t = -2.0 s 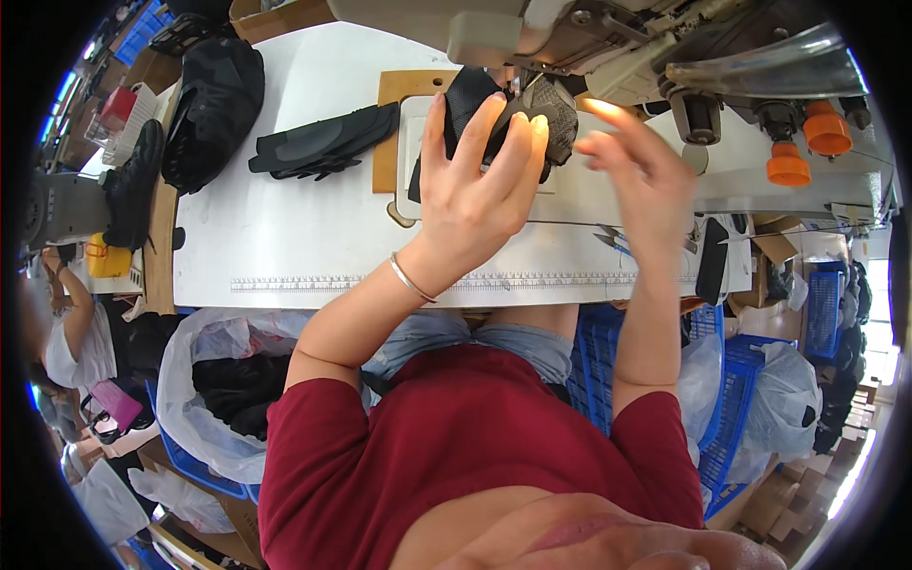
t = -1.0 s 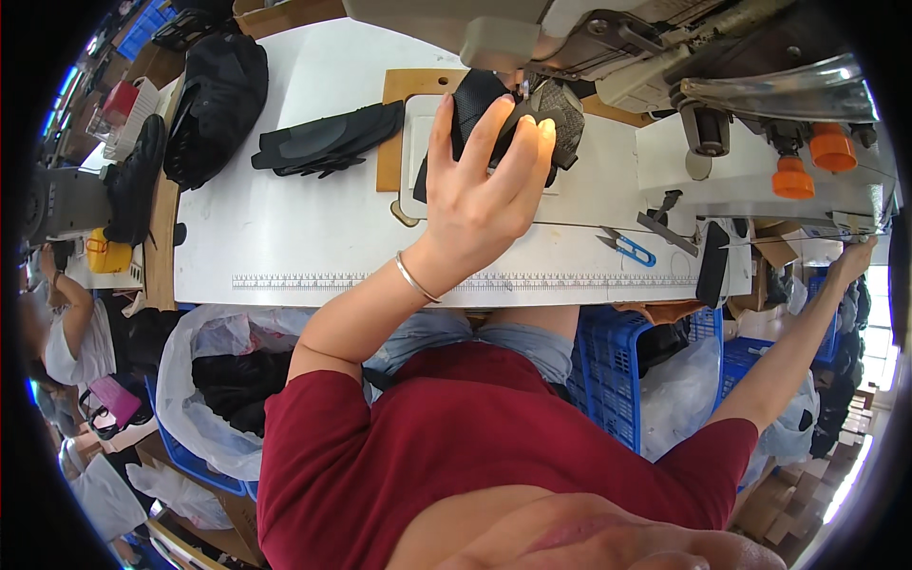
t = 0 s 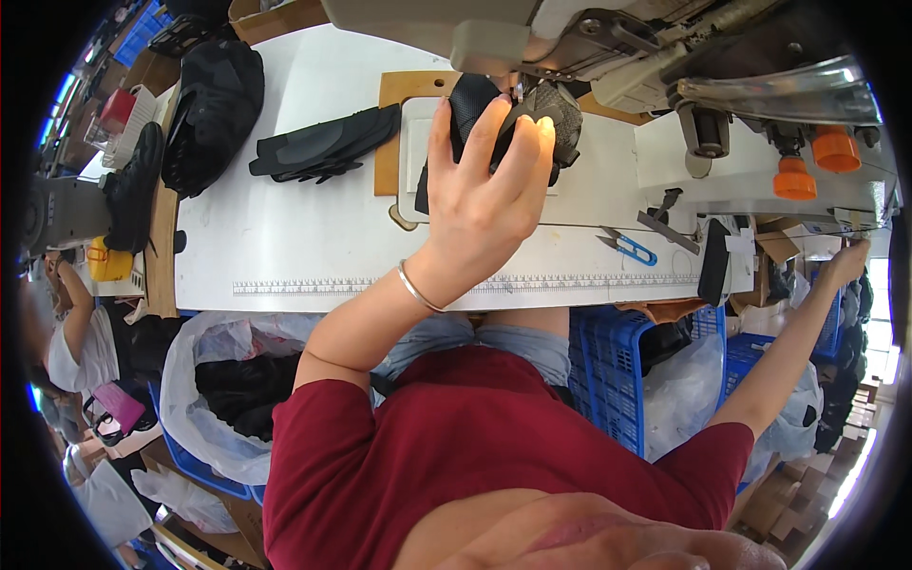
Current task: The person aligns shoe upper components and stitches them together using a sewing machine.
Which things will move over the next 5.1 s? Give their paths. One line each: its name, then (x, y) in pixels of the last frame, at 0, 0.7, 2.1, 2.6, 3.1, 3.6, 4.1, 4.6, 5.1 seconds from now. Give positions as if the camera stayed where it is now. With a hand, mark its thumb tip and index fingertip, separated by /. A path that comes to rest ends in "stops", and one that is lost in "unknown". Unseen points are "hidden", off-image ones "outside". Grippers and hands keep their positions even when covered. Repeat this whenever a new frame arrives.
black shoe upper with mesh panel: (509, 121) (505, 121) (500, 110) (483, 121) (489, 123) (496, 114) (530, 134) (531, 148) (533, 141)
left hand: (525, 165)/(539, 133) (531, 159)/(533, 126) (519, 150)/(527, 126) (530, 147)/(534, 126) (532, 140)/(530, 120) (514, 138)/(520, 125) (493, 143)/(516, 119) (483, 147)/(503, 123) (498, 152)/(504, 127)
right hand: (862, 242)/(856, 230) (575, 144)/(568, 119) (555, 150)/(548, 133) (582, 105)/(557, 91) (589, 104)/(566, 88) (585, 108)/(560, 96) (580, 131)/(543, 119) (592, 148)/(539, 120) (593, 158)/(553, 117)

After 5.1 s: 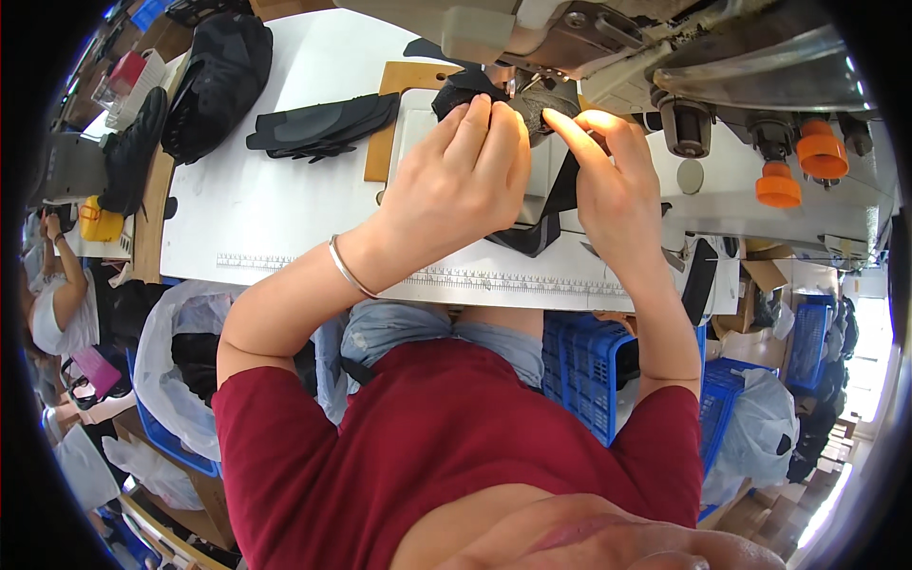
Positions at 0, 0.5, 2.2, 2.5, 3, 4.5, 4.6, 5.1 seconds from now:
black shoe upper with mesh panel: (524, 140) (513, 141) (499, 157) (503, 147) (505, 134) (486, 117) (486, 119) (502, 148)
left hand: (488, 147)/(496, 122) (467, 138)/(494, 112) (450, 103)/(485, 91) (463, 114)/(482, 91) (467, 134)/(490, 111) (407, 84)/(454, 56) (418, 100)/(469, 66) (474, 161)/(503, 129)
right hand: (583, 163)/(546, 117) (566, 183)/(542, 129) (560, 162)/(538, 112) (578, 127)/(552, 89) (574, 106)/(568, 90) (503, 155)/(514, 123) (471, 168)/(479, 125) (548, 151)/(545, 113)

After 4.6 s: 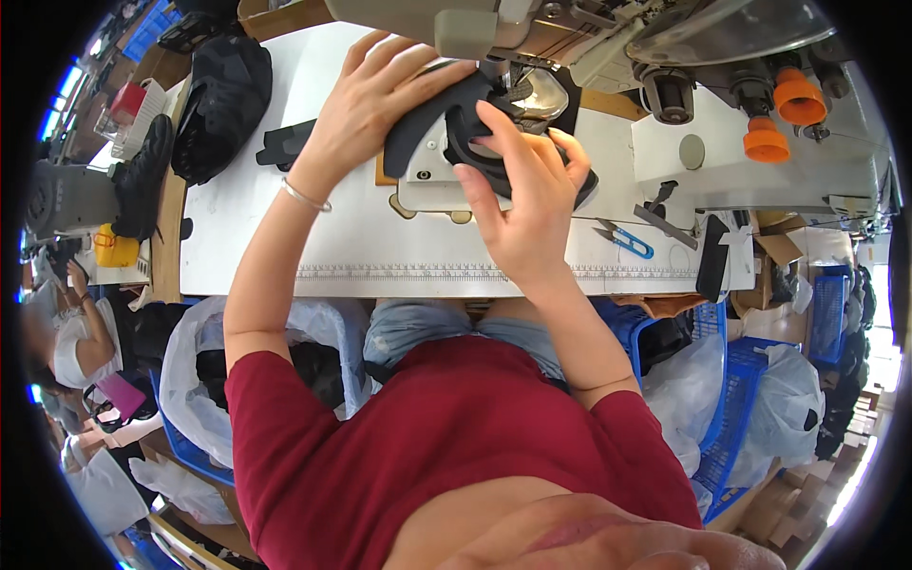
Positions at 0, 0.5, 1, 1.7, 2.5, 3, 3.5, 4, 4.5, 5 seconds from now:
black shoe upper with mesh panel: (484, 114) (503, 140) (503, 143) (493, 145) (496, 142) (499, 138) (501, 129) (491, 132) (493, 124) (502, 109)
left hand: (417, 103)/(463, 65) (478, 155)/(501, 121) (475, 153)/(498, 122) (489, 149)/(506, 121) (487, 151)/(510, 135) (490, 148)/(512, 136) (494, 143)/(515, 127) (474, 140)/(501, 119) (469, 191)/(496, 115) (492, 135)/(505, 102)
right hand: (475, 161)/(478, 120) (547, 139)/(541, 103) (543, 142)/(538, 103) (536, 135)/(531, 102) (541, 135)/(535, 99) (545, 137)/(539, 101) (542, 131)/(541, 87) (528, 149)/(540, 101) (522, 150)/(539, 96) (513, 147)/(534, 94)

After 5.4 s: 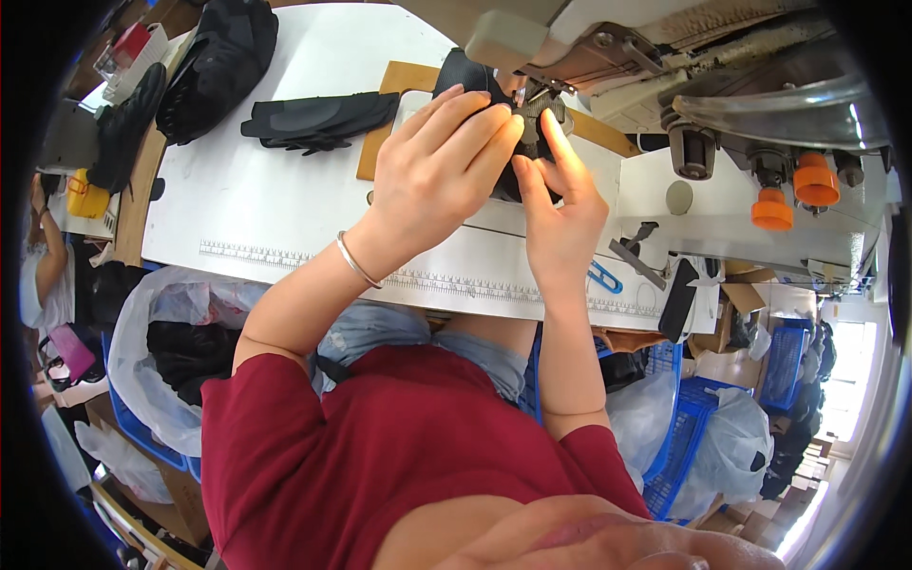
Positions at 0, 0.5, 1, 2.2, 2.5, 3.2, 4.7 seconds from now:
black shoe upper with mesh panel: (502, 120) (502, 129) (502, 128) (498, 117) (497, 122) (508, 140) (490, 162)
left hand: (491, 149)/(506, 121) (492, 148)/(513, 121) (490, 154)/(520, 126) (505, 165)/(513, 146) (494, 166)/(519, 135) (478, 144)/(503, 122) (474, 97)/(481, 85)
right hand: (507, 168)/(540, 120) (507, 163)/(549, 113) (501, 160)/(540, 113) (544, 149)/(543, 117) (544, 150)/(543, 118) (539, 153)/(535, 122) (541, 135)/(545, 113)

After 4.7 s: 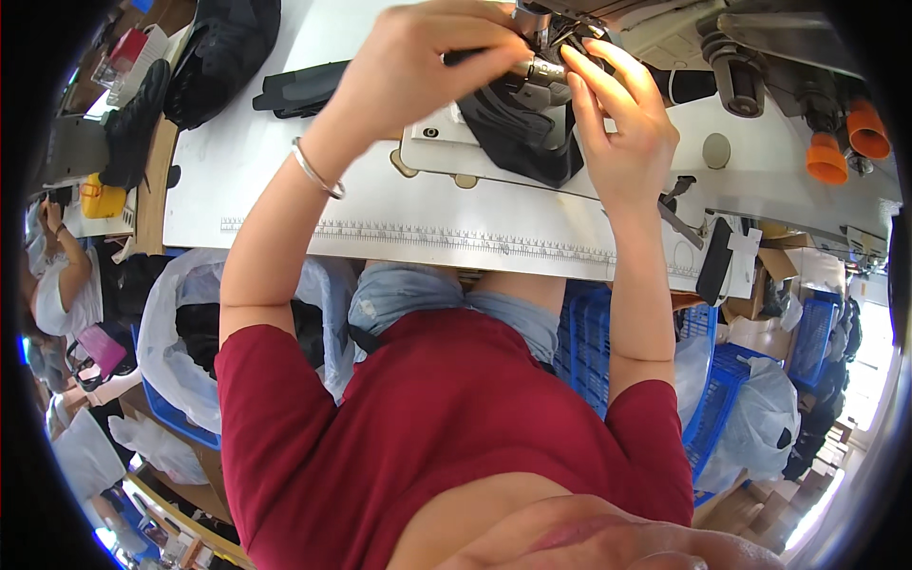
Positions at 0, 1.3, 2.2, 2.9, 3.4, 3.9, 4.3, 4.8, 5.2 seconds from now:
black shoe upper with mesh panel: (513, 111) (531, 101) (526, 92) (559, 93) (557, 93) (552, 83) (556, 80) stops
left hand: (489, 44)/(495, 32) (474, 80)/(515, 54) (466, 74)/(501, 36) (546, 128)/(545, 83) (556, 127)/(543, 82) (561, 124)/(551, 87) (566, 122)/(552, 84) (566, 123)/(553, 78) (539, 118)/(551, 78)
right hand: (565, 81)/(567, 58) (551, 94)/(554, 71) (561, 92)/(564, 68) (581, 93)/(587, 64) (588, 89)/(603, 70) (607, 94)/(611, 66) (616, 95)/(627, 58) (620, 94)/(628, 63) (622, 118)/(623, 82)

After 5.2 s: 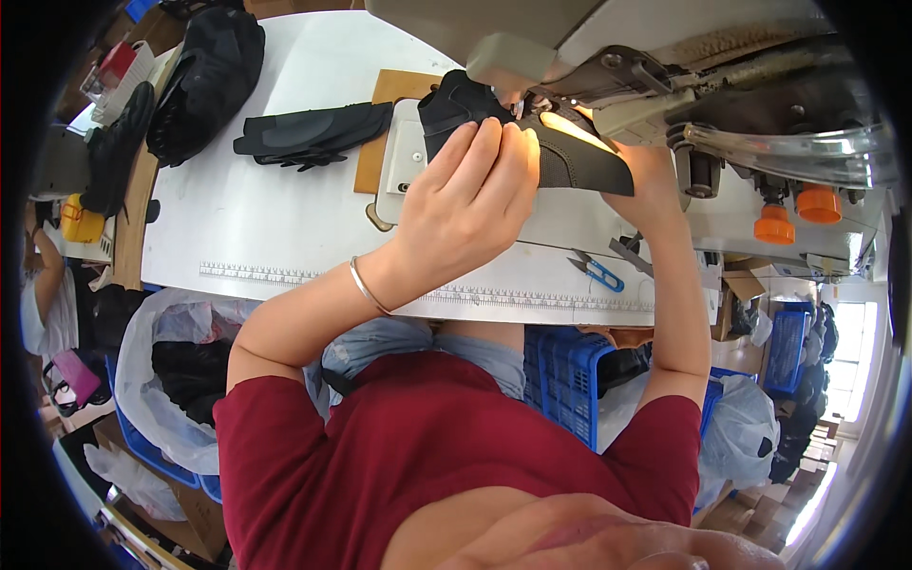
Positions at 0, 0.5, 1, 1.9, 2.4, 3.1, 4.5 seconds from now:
black shoe upper with mesh panel: (527, 131) (520, 132) (519, 139) (519, 161) (520, 179) (521, 182) (530, 186)
left hand: (512, 178)/(526, 141) (499, 162)/(521, 133) (488, 160)/(516, 135) (475, 154)/(507, 130) (473, 148)/(501, 131) (470, 150)/(497, 130) (466, 151)/(490, 138)
right hand: (589, 169)/(591, 134) (578, 179)/(576, 136) (550, 199)/(547, 140) (517, 191)/(532, 137) (517, 231)/(549, 174) (516, 243)/(530, 209) (531, 223)/(540, 202)

